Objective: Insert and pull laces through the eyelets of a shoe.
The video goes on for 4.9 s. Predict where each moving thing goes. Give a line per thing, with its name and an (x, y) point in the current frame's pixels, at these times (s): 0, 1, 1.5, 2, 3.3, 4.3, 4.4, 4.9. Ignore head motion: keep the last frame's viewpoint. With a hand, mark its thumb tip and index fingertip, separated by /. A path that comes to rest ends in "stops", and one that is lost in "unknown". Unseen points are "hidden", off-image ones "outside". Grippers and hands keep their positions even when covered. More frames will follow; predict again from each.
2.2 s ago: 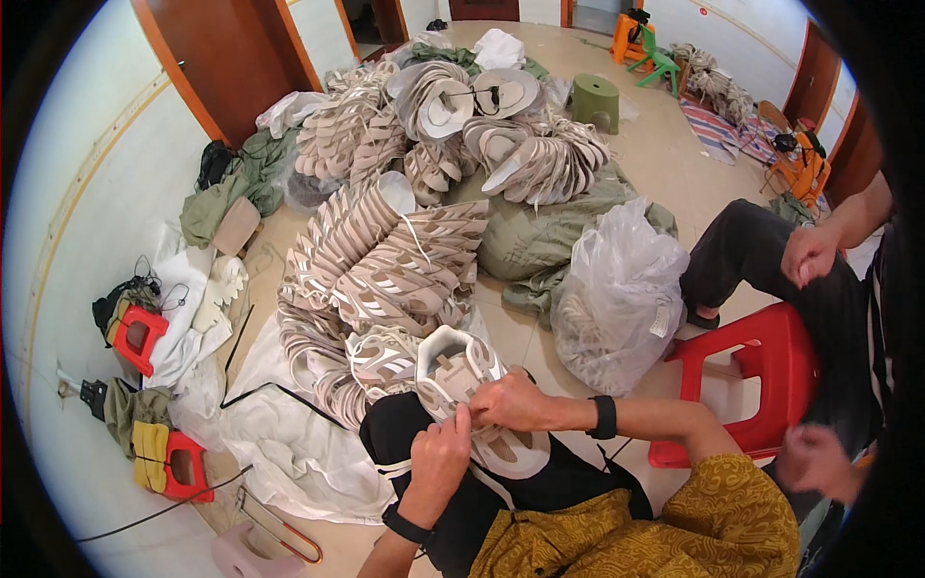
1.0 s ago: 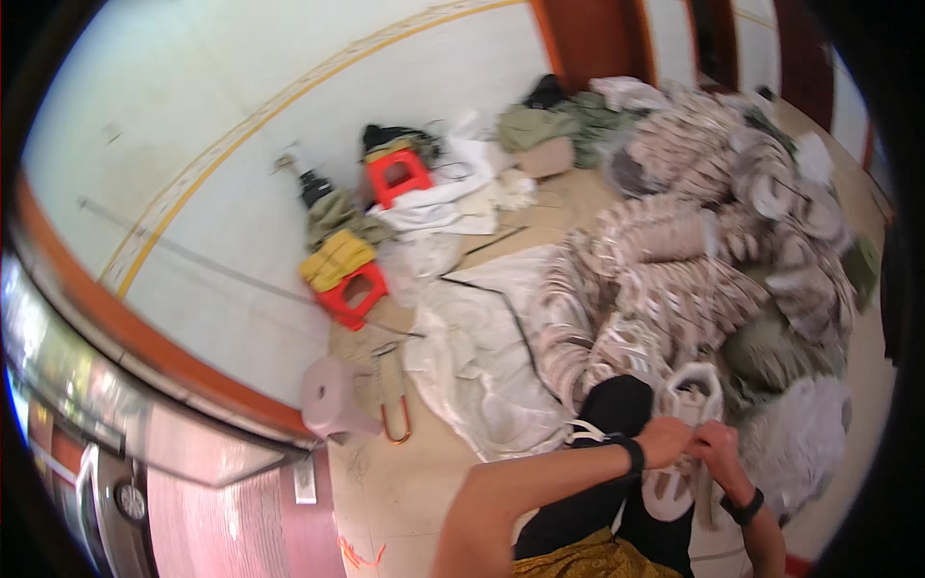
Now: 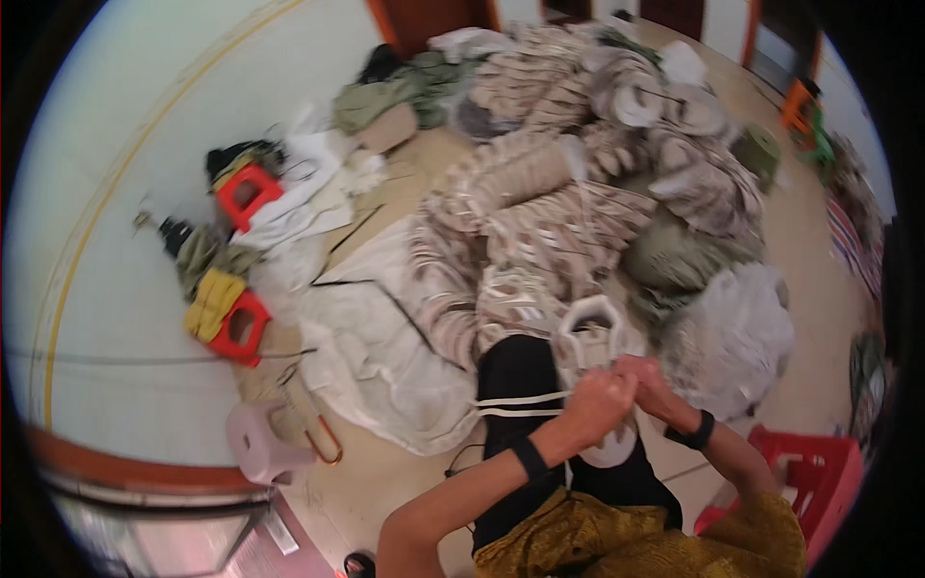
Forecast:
beige and white sneaker upper: (596, 373) (611, 386) (611, 386) (611, 392) (613, 384) stops
white shoelace: (556, 399) (604, 400) (609, 402) (606, 404) (596, 404) stops
left hand: (626, 394)/(623, 390) (606, 376)/(605, 377) (608, 379)/(611, 382) (609, 379)/(609, 384) (554, 285)/(561, 278) (530, 284)/(542, 282) (521, 285)/(536, 285) (542, 280)/(553, 273)
right hand: (621, 384)/(623, 380) (629, 388)/(633, 387) (633, 389)/(634, 384) (631, 383)/(620, 359) stops

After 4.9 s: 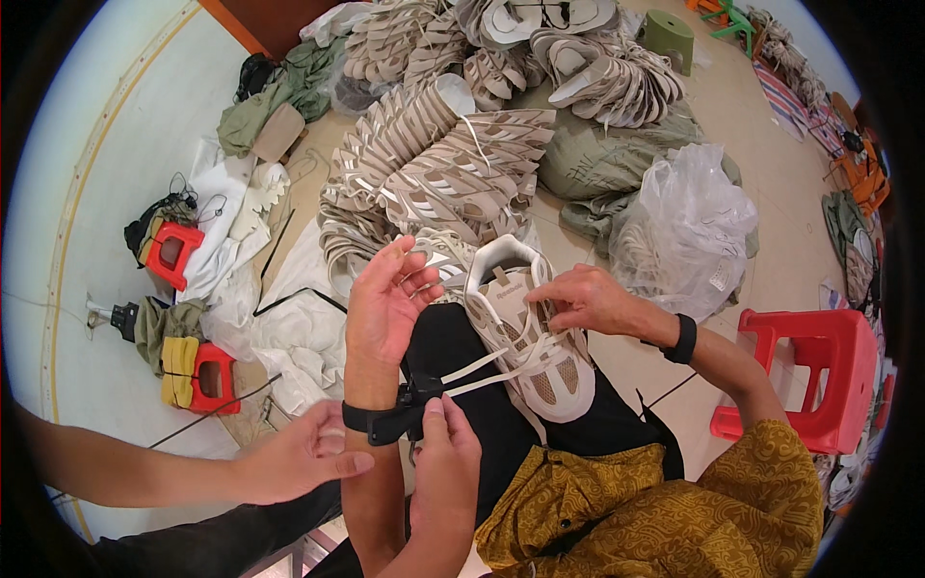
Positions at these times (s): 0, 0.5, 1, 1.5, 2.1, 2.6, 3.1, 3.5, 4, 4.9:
left hand: (394, 255)/(408, 241) (396, 244)/(403, 236) (409, 255)/(416, 246) (418, 249)/(426, 242) (428, 251)/(438, 246) (424, 252)/(437, 246) (413, 256)/(428, 248) (432, 249)/(446, 242) (425, 251)/(433, 241) (422, 255)/(431, 245)
right hand: (557, 326)/(533, 302) (557, 327)/(534, 301) (557, 325)/(533, 300) (559, 323)/(535, 301) (561, 323)/(537, 300) (556, 325)/(538, 297) (517, 408)/(489, 387) (483, 437)/(477, 408) (466, 449)/(484, 417) (463, 452)/(489, 418)

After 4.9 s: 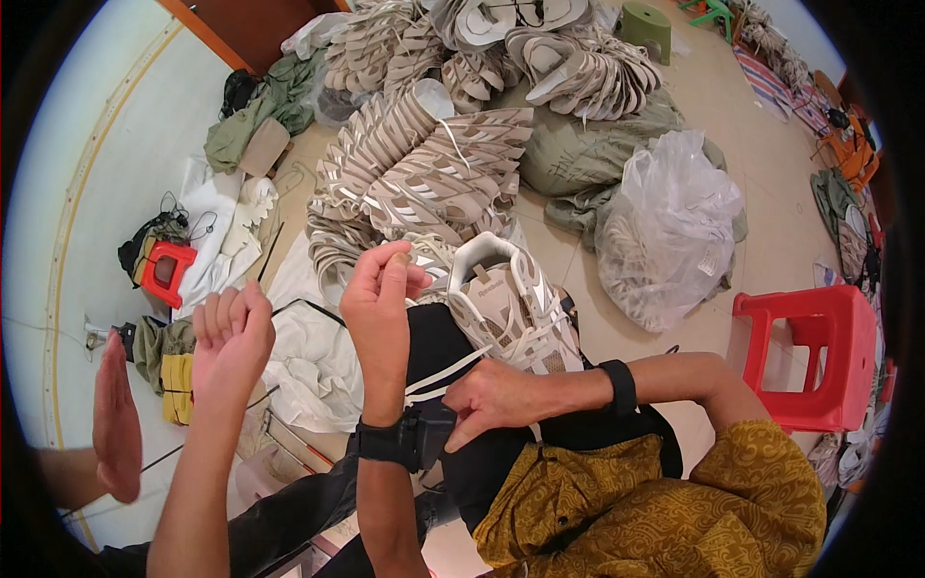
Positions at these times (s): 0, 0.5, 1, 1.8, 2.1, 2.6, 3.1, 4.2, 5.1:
left hand: (398, 258)/(407, 247) (389, 259)/(400, 248) (419, 261)/(428, 250) (359, 278)/(369, 265) (483, 309)/(485, 291) (600, 351)/(588, 305) (587, 342)/(580, 306) (590, 331)/(598, 328) (589, 327)/(602, 324)
right hand: (451, 450)/(476, 415) (451, 450)/(467, 421) (461, 454)/(473, 423) (464, 327)/(418, 312) (580, 127)/(527, 124) (525, 112)/(489, 114) (456, 261)/(439, 252) (462, 216)/(455, 202) (563, 295)/(558, 286)

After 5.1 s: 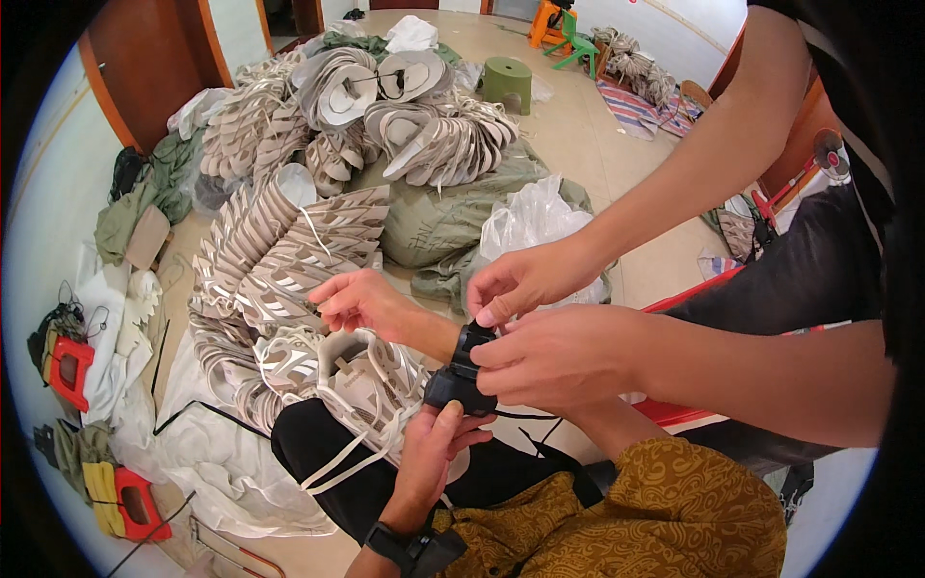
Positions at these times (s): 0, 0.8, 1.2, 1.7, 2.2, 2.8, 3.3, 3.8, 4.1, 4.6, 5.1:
left hand: (455, 399)/(471, 390) (451, 406)/(472, 414) (472, 412)/(480, 403) (477, 422)/(478, 406) (472, 423)/(475, 403) (465, 416)/(474, 407) (462, 417)/(473, 408) (476, 420)/(476, 404) (477, 420)/(472, 401) (465, 425)/(463, 411) (458, 427)/(456, 404)
right hand: (423, 374)/(417, 365) (495, 385)/(493, 378) (498, 372)/(499, 366) (497, 368)/(494, 362) (347, 319)/(350, 324) (313, 326)/(307, 323) (309, 332)/(304, 330) (468, 359)/(461, 358) (511, 389)/(498, 385) (498, 391)/(492, 395) (497, 405)/(481, 416)

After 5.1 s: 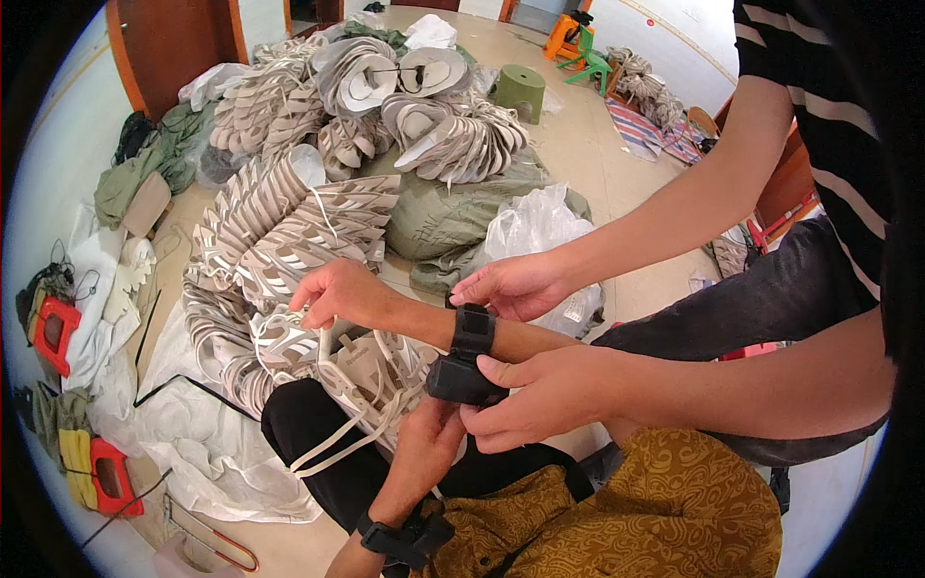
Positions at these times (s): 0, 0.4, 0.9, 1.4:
left hand: (460, 410)/(458, 389) (441, 387)/(450, 373) (433, 380)/(449, 378) (434, 381)/(448, 378)
right hand: (502, 388)/(487, 397) (473, 334)/(475, 317) (574, 362)/(573, 351) (474, 340)/(473, 330)

